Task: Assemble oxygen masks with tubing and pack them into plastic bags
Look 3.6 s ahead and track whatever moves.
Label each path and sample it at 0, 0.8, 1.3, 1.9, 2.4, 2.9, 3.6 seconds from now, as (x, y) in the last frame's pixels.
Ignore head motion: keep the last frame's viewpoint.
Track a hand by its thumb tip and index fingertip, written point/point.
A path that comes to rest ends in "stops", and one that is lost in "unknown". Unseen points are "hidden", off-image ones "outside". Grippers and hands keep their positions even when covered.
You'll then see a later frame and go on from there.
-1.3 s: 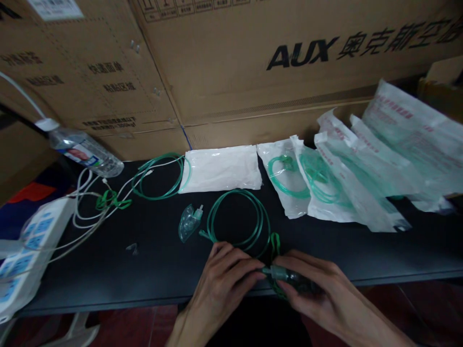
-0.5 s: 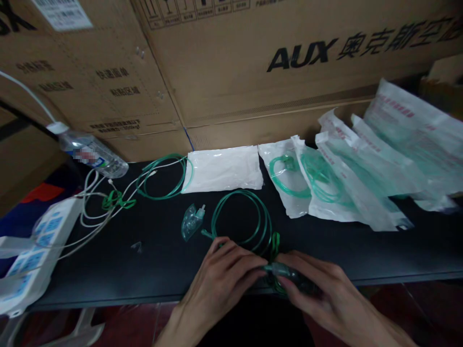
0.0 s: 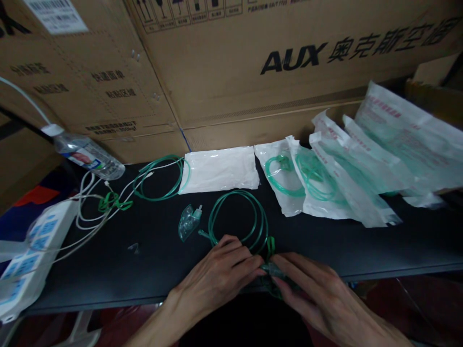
green oxygen mask with elastic strap: (281, 274) (278, 259) (273, 236) (262, 212) (259, 222) (258, 223) (260, 207)
coiled green tubing: (238, 225) (235, 236) (238, 246) (237, 231) (242, 232) (247, 235) (256, 229)
left hand: (260, 270)/(263, 266) (206, 252)/(201, 277) (210, 236)/(214, 237) (215, 234)/(218, 224) (219, 232)/(223, 222) (227, 237)/(235, 224) (231, 228)/(238, 227)
right hand: (281, 278)/(267, 271) (302, 268)/(270, 251) (294, 249)/(261, 239) (260, 222)/(273, 198) (262, 222)/(260, 201) (241, 240)/(244, 228) (242, 218)/(242, 216)

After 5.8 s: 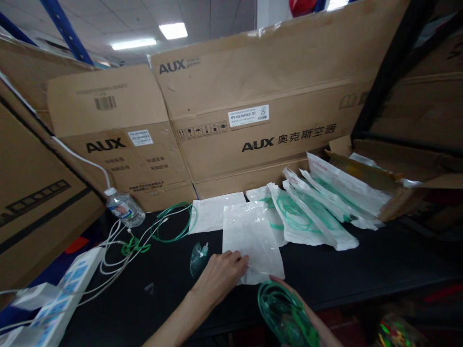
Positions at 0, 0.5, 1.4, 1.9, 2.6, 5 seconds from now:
green oxygen mask with elastic strap: (293, 323) (276, 305) (262, 267) (266, 260) (247, 250) (266, 230)
coiled green tubing: (282, 310) (273, 301) (270, 309) (265, 273) (242, 262) (263, 235)
clear and white plastic bag: (251, 241) (236, 242) (249, 245) (257, 248) (246, 256) (267, 239)
left hand: (242, 268)/(249, 264) (241, 265)/(248, 256) (258, 289)/(266, 282) (257, 295)/(267, 290) (245, 295)/(238, 266) (257, 245)/(249, 239)
right hand: outside/(272, 282) (272, 329)/(262, 271) (254, 291)/(248, 273) (259, 273)/(257, 259) (244, 240)/(241, 236) unknown

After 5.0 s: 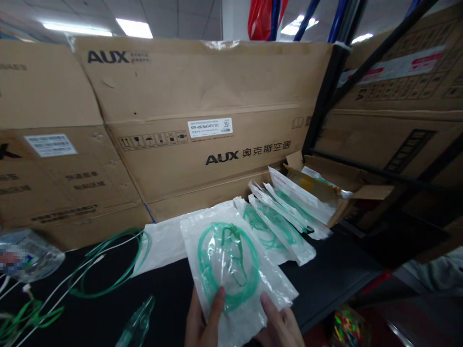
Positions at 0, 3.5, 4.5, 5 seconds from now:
left hand: (220, 285)/(213, 272) (231, 229)/(232, 228) (244, 226)/(238, 223) (241, 252)/(221, 232)

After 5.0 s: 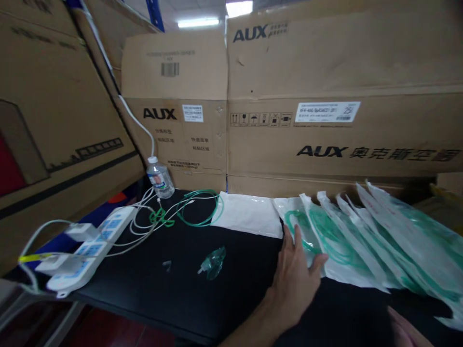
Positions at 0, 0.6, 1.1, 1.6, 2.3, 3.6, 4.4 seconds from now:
green oxygen mask without strap: (213, 263) (209, 264) (225, 265) (255, 283) (256, 288) (255, 301) (256, 304)
small metal nose clip: (167, 265) (167, 265) (174, 265) (196, 273) (233, 287) (233, 286) (240, 299)
left hand: (323, 259)/(296, 227) (164, 275)/(167, 264) (177, 266)/(180, 258) unknown

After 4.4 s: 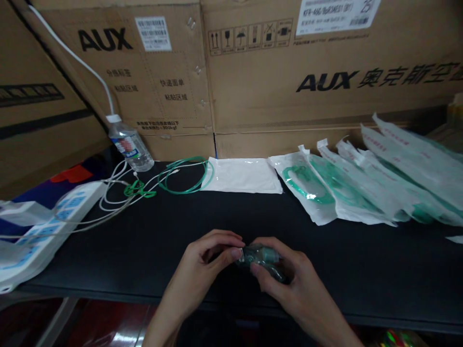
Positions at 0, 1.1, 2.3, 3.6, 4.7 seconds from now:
green oxygen mask without strap: (260, 259) (262, 259) (251, 244) (252, 253) (248, 255)
small metal nose clip: (241, 254) (241, 255) (242, 240) (251, 244) (247, 244)
left hand: (241, 250)/(245, 248) (241, 250)/(242, 242) (239, 242)/(242, 239) (248, 246)/(252, 235) (244, 239)/(248, 233)
right hand: (252, 266)/(247, 259) (253, 270)/(247, 254) (253, 254)/(251, 233) (259, 253)/(252, 249) (257, 257)/(244, 250)

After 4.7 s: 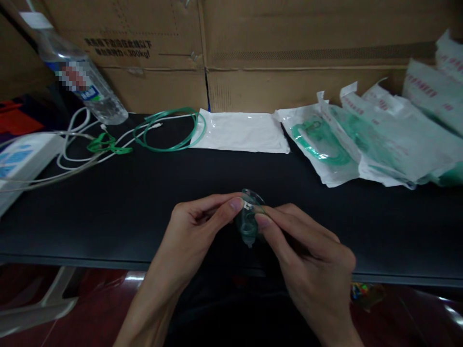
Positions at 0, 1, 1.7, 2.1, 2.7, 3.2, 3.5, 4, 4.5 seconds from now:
small metal nose clip: (248, 205) (252, 209) (247, 211) (247, 214) (248, 217) (249, 215) (250, 211) (253, 210) (253, 213)
left hand: (243, 200)/(249, 193) (247, 204)/(242, 215) (242, 204)/(237, 216) (242, 207)/(238, 216) (245, 210)/(238, 223) (246, 206)/(236, 223) (245, 204)/(238, 217) (248, 203)/(236, 214) (249, 206)/(234, 219)
right hand: (260, 220)/(245, 212) (260, 221)/(252, 220) (252, 222)/(250, 209) (251, 224)/(246, 209) (251, 224)/(245, 212) (255, 223)/(244, 216) (258, 222)/(250, 216) (262, 222)/(257, 219) (259, 222)/(254, 218)

